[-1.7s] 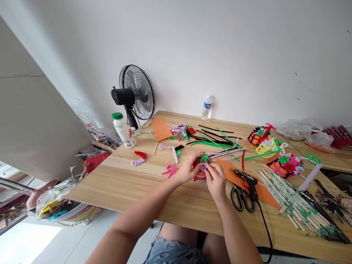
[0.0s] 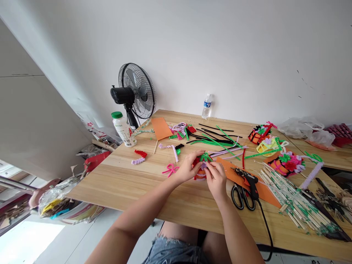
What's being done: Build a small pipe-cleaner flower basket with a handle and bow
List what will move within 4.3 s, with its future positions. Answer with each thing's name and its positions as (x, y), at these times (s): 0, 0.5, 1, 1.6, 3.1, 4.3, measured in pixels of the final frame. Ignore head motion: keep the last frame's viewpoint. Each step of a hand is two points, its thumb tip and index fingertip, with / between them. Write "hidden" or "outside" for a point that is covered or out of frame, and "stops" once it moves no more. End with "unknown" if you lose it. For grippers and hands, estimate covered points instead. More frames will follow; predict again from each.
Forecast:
black hot glue gun: (250, 180) (250, 180) (250, 180) (250, 180) (250, 180) (259, 179)
left hand: (202, 162)/(206, 152) (202, 162)/(205, 153) (202, 162)/(205, 153) (202, 162)/(205, 152) (193, 167)/(194, 157) (188, 161)/(185, 147)
right hand: (207, 168)/(203, 161) (207, 167)/(203, 161) (207, 167)/(203, 161) (207, 168)/(204, 160) (215, 168)/(210, 162) (257, 186)/(255, 185)

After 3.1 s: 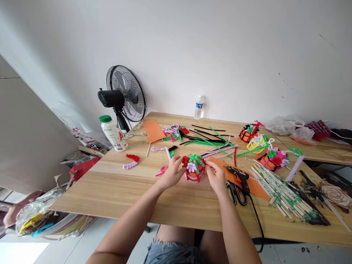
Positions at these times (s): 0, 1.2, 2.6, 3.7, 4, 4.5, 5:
black hot glue gun: (241, 177) (249, 175) (208, 188) (206, 187) (204, 187) (205, 184) (204, 183)
left hand: (186, 167)/(187, 157) (181, 161)/(178, 148) (189, 171)/(186, 151) stops
right hand: (208, 167)/(203, 162) (248, 181)/(246, 181) (206, 198)/(204, 194) (204, 197)/(206, 188) (203, 197)/(204, 188) (204, 195)/(206, 182) (202, 192)/(203, 181)

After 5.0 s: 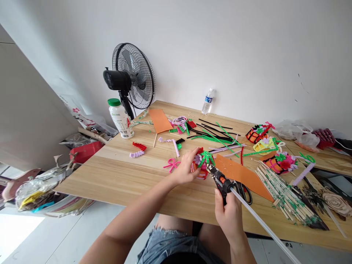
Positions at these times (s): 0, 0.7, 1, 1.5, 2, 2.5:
black hot glue gun: (222, 183) (221, 184) (222, 186) (237, 186) (230, 188) (221, 188)
right hand: (217, 191)/(218, 180) (216, 192)/(220, 178) (217, 195)/(220, 182) (234, 191)/(225, 189) (226, 193)/(219, 191) (218, 194)/(214, 193)

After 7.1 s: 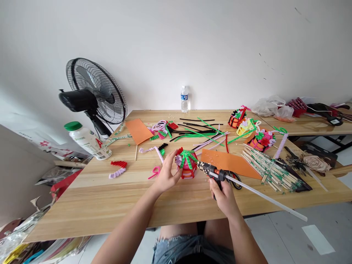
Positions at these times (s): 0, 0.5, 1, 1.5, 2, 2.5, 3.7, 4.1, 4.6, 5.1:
black hot glue gun: hidden (243, 166) (232, 155) (230, 156) stops
black zigzag pipe cleaner: (163, 146) (163, 146) (163, 146) (163, 146) (163, 146) (163, 146) (163, 144) (144, 164) (151, 171) (141, 155)
green zigzag pipe cleaner: (162, 152) (162, 152) (162, 152) (162, 152) (162, 152) (162, 152) (155, 146) (138, 165) (137, 170) (135, 176)
red and lilac zigzag pipe cleaners: (119, 169) (119, 169) (119, 169) (118, 164) (131, 170) (129, 173) stops
left hand: (180, 168)/(179, 150) (180, 169)/(178, 149) (143, 150)/(144, 144) (126, 167)/(124, 168) (139, 170)/(141, 165) (135, 161)/(138, 158) (160, 148)/(163, 145) (144, 166)/(148, 157) (146, 170)/(153, 166) (136, 159)/(139, 158)

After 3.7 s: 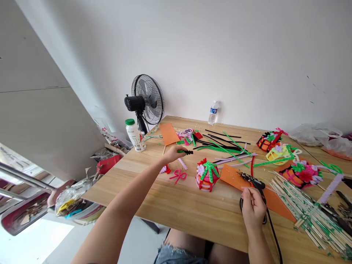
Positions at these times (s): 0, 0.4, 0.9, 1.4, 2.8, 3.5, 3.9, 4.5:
black zigzag pipe cleaner: (186, 152) (168, 165) (171, 174) (168, 157) (212, 206) (212, 212) (208, 227) (209, 218)
green zigzag pipe cleaner: (181, 152) (164, 166) (164, 169) (164, 174) stops
left hand: (184, 155)/(187, 153) (168, 167)/(172, 160) (168, 172)/(174, 170) (165, 159)/(167, 159) (204, 212)/(203, 204) (205, 208)/(206, 205) (204, 221)/(208, 227) (213, 220)/(206, 220)
right hand: (245, 190)/(242, 190) (242, 190)/(239, 190) (241, 190)/(238, 191) (241, 190)/(238, 191) (222, 214)/(220, 211) (217, 216)/(217, 211) (209, 226)/(207, 224) (212, 216)/(211, 217)

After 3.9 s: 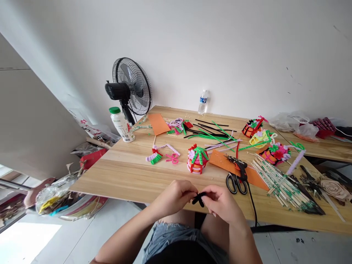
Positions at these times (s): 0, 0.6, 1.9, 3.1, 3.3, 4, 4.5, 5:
black zigzag pipe cleaner: (199, 199) (200, 192) (197, 193) (195, 188) (194, 185) (197, 187) (195, 191) (193, 193)
left hand: (195, 194)/(199, 198) (203, 192)/(197, 194) (201, 191)/(196, 199) (194, 188)/(197, 188) (195, 186)/(197, 186) (200, 196)/(200, 187) (203, 193)/(200, 204) (196, 195)/(196, 205)
right hand: (200, 197)/(198, 197) (202, 190)/(202, 191) (204, 192)/(200, 188) (202, 188)/(197, 188) (200, 186)/(197, 185) (203, 188)/(199, 186) (202, 191)/(196, 188) (202, 193)/(194, 189)

